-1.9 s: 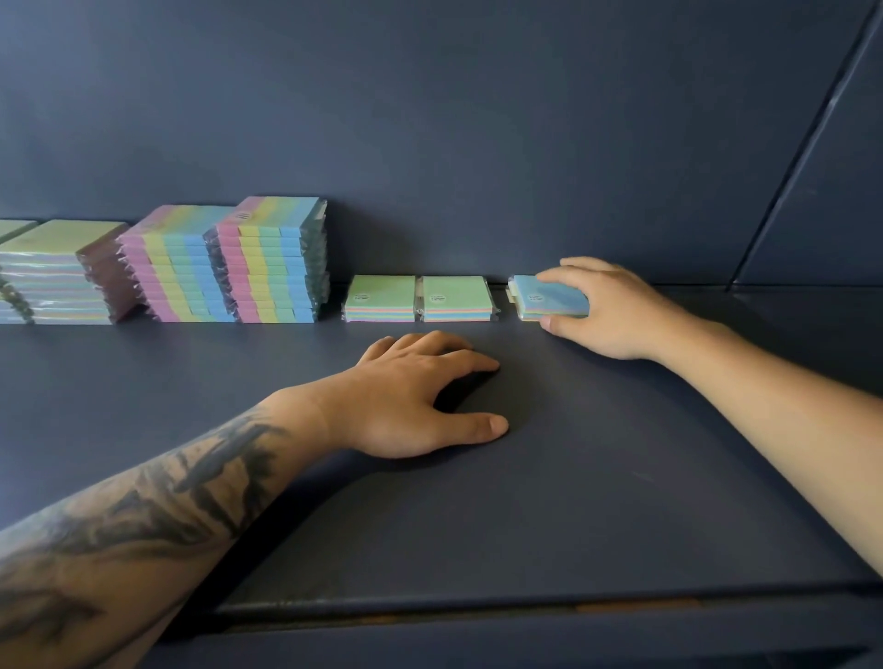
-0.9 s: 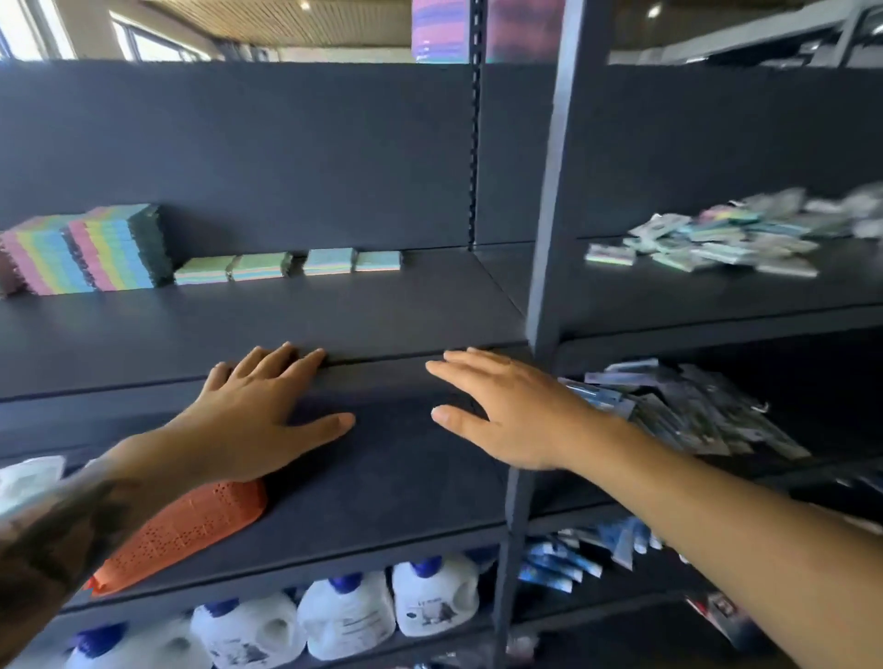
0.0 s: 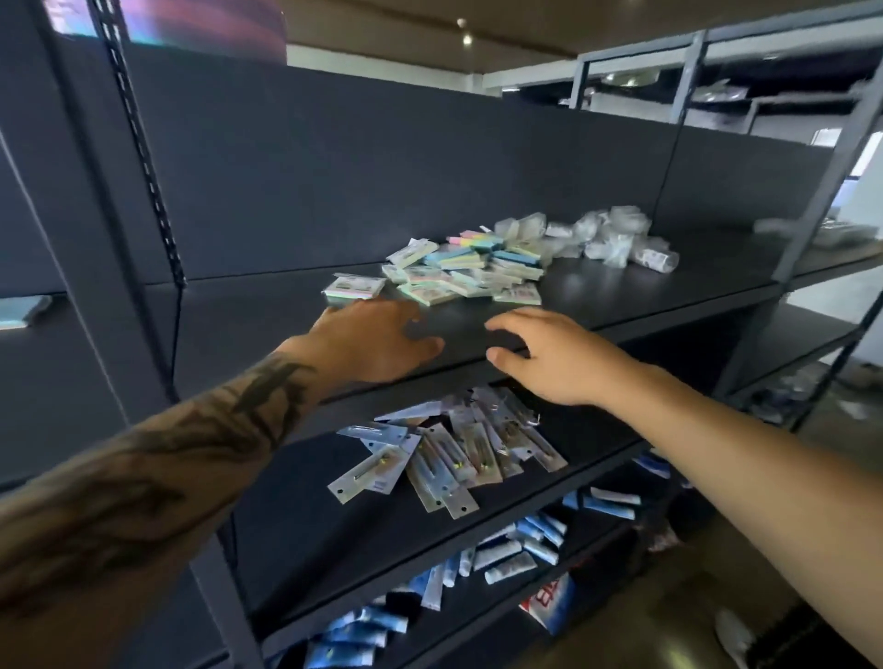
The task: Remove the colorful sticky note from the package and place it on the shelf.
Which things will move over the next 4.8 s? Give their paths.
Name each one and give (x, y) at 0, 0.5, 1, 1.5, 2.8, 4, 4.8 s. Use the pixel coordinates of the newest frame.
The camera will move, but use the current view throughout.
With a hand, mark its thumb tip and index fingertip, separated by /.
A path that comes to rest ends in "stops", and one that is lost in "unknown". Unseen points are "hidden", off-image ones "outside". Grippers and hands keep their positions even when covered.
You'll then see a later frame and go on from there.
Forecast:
green sticky note pad: (355, 287) (363, 285) (370, 284) (371, 300) (164, 616) outside outside
rainbow striped sticky note pad: (473, 236) (473, 236) (475, 234) (480, 229) (298, 496) outside outside
left hand: (446, 336)/(430, 316) (419, 283)/(404, 277) (398, 284)/(370, 278) (391, 303)/(376, 290) (207, 639)/(172, 585) outside outside
right hand: (489, 347)/(487, 318) (478, 259)/(479, 245) (462, 227)/(475, 229) (475, 234)/(474, 235) (285, 534)/(290, 492) outside outside

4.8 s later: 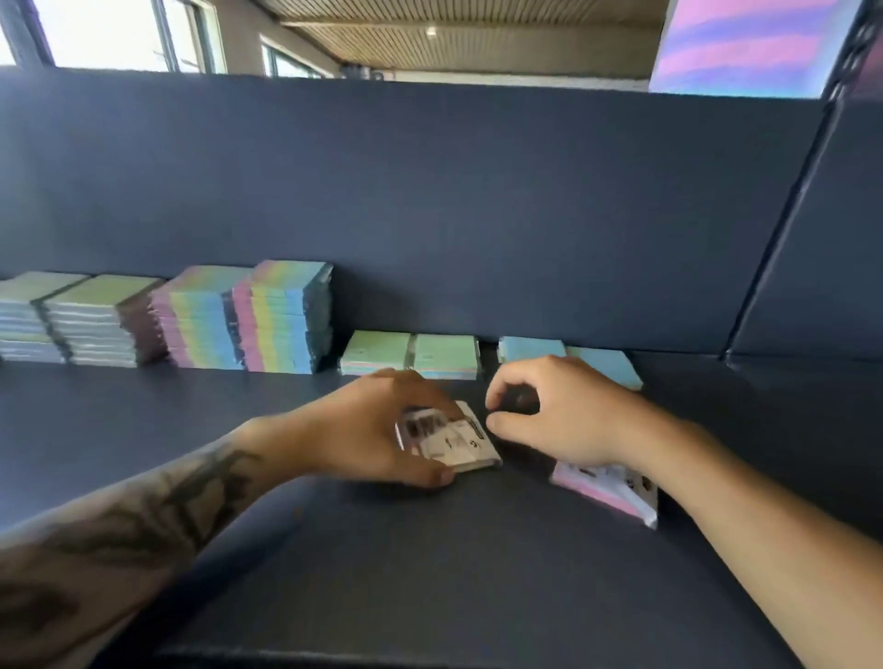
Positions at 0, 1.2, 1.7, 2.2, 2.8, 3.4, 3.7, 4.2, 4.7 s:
green sticky note pad: (450, 437) (445, 396) (449, 358) (441, 350) stops
rainbow striped sticky note pad: (607, 483) (607, 483) (607, 483) (607, 483) (607, 483) (607, 483) (607, 483) (609, 470) (599, 431)
left hand: (447, 479)/(462, 418) (429, 383)/(425, 400) (430, 441)/(419, 397) (428, 441)/(415, 397) (428, 442)/(415, 398) (440, 442)/(423, 403) (523, 489)/(507, 436) (594, 488)/(588, 449) (579, 427)/(554, 435)
right hand: (487, 417)/(490, 410) (422, 449)/(453, 394) (449, 392)/(444, 345) (444, 374)/(432, 347) (447, 366)/(429, 339) (491, 379)/(470, 356) (583, 411)/(566, 384) (631, 526)/(625, 461) (651, 385)/(633, 427)

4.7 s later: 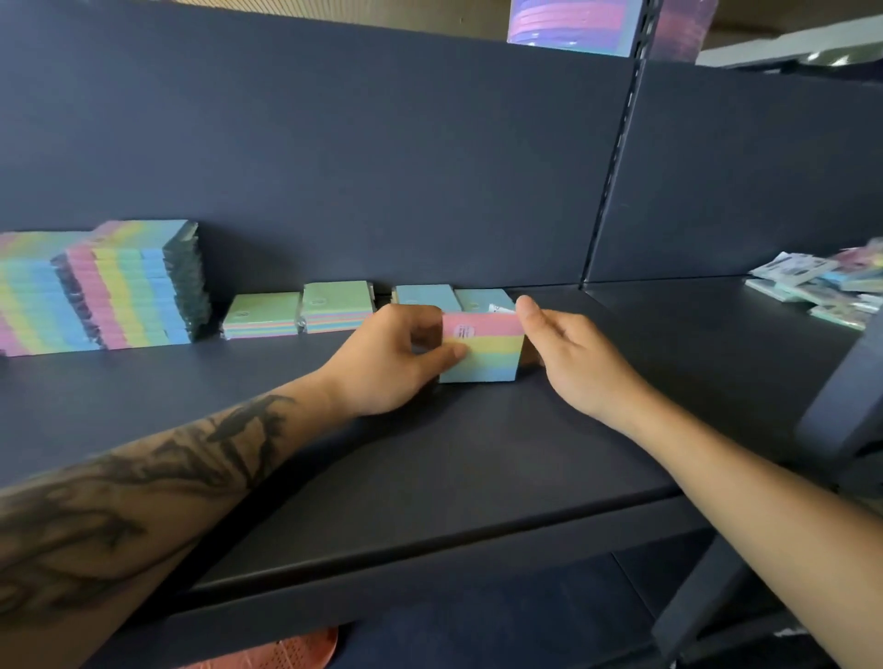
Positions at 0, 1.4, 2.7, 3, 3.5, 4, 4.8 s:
rainbow striped sticky note pad: (480, 346) (180, 397) (12, 241) stops
left hand: (464, 346)/(445, 359) (135, 377)/(142, 366) outside outside (335, 577)/(329, 469) outside outside
right hand: (514, 295)/(509, 342) (145, 474)/(166, 376) outside/(20, 237) outside (402, 549)/(405, 457) outside outside

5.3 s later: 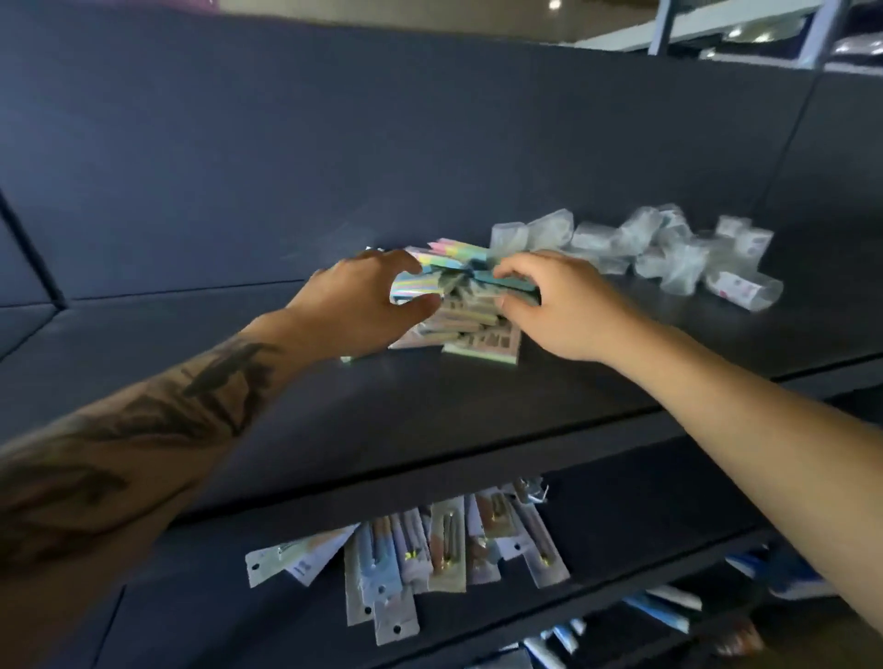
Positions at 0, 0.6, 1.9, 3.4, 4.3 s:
rainbow striped sticky note pad: (459, 250) (456, 250) (171, 390) outside outside
rainbow striped sticky note pad: hidden (438, 259) (53, 508) hidden outside
left hand: (438, 294)/(420, 267) (470, 263)/(429, 242) (95, 562)/(41, 445) unknown
right hand: (497, 296)/(492, 272) (459, 244)/(454, 252) (226, 399)/(149, 394) outside outside

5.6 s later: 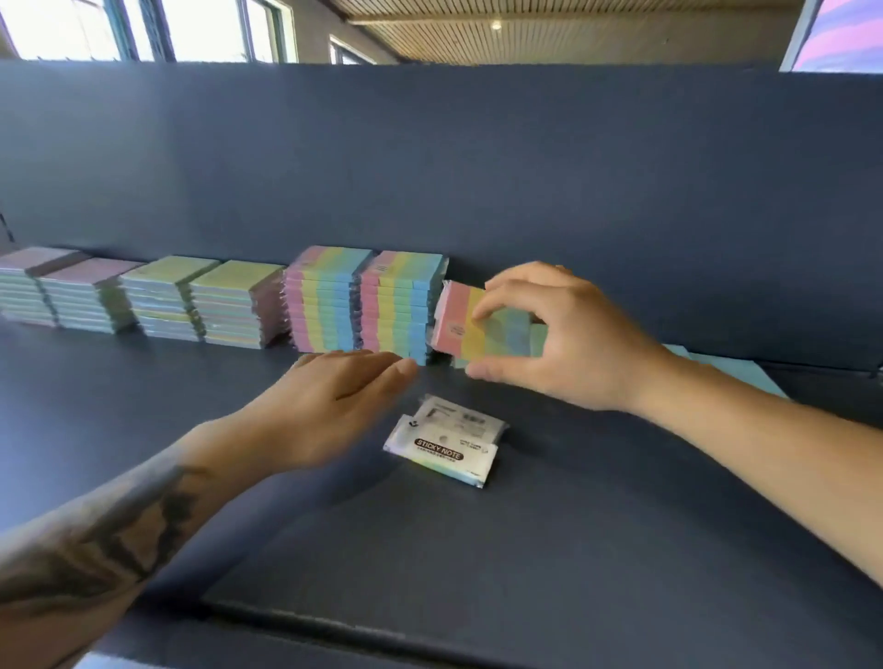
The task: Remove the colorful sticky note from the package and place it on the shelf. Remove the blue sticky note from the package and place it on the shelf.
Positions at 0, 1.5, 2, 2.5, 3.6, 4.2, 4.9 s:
rainbow striped sticky note pad: (483, 324) (403, 254) stops
rainbow striped sticky note pad: (447, 440) (447, 440) (462, 416) (440, 392) (318, 253) (327, 255) (327, 255)
left hand: (417, 357)/(412, 395) (397, 446)/(414, 392) (436, 419)/(446, 406) (412, 375)/(417, 400) (261, 430)/(272, 384) (303, 474)/(305, 418) unknown
right hand: (472, 374)/(473, 323) (441, 382)/(438, 370) (470, 429)/(470, 417) (433, 449)/(453, 345) (308, 265)/(319, 250) (392, 442)/(404, 413) unknown

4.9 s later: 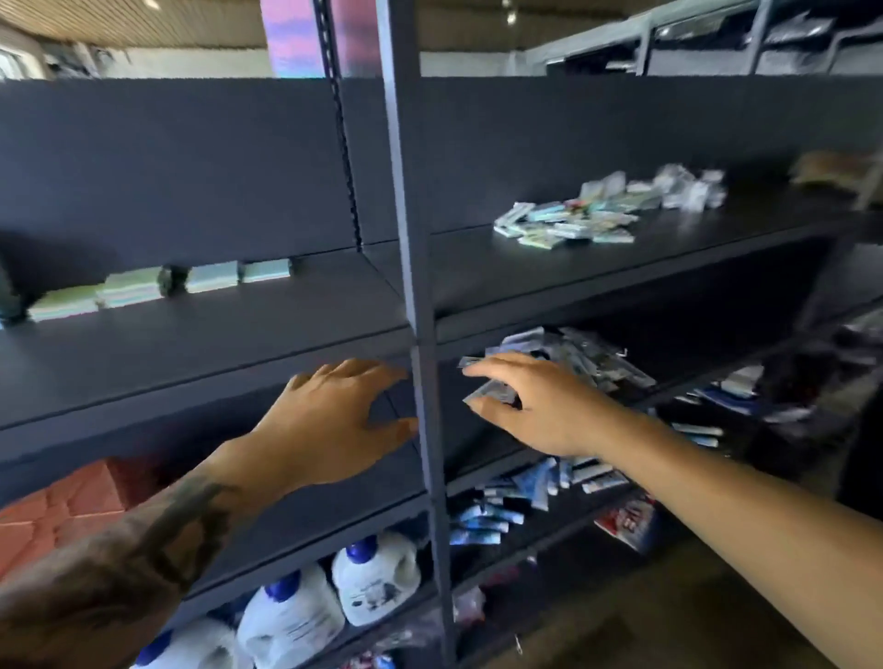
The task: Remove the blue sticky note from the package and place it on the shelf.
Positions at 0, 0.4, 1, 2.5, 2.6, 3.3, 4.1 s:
blue sticky note pad: hidden hidden hidden (565, 238) (557, 256) (264, 590) (31, 360)
pink-edged sticky note pack: hidden (578, 204) (578, 204) (574, 211) (564, 230) (306, 442) (107, 316)
left hand: (419, 417)/(408, 360) (601, 323)/(579, 294) (607, 224)/(586, 215) (560, 243)/(559, 229) (551, 266)/(552, 245) (245, 665)/(248, 587) outside/(16, 348)
right hand: (473, 398)/(463, 365) (633, 336)/(622, 318) (650, 234)/(641, 228) (585, 212)/(568, 211) (576, 231)/(556, 230) (321, 434)/(277, 436) (127, 311)/(106, 315)

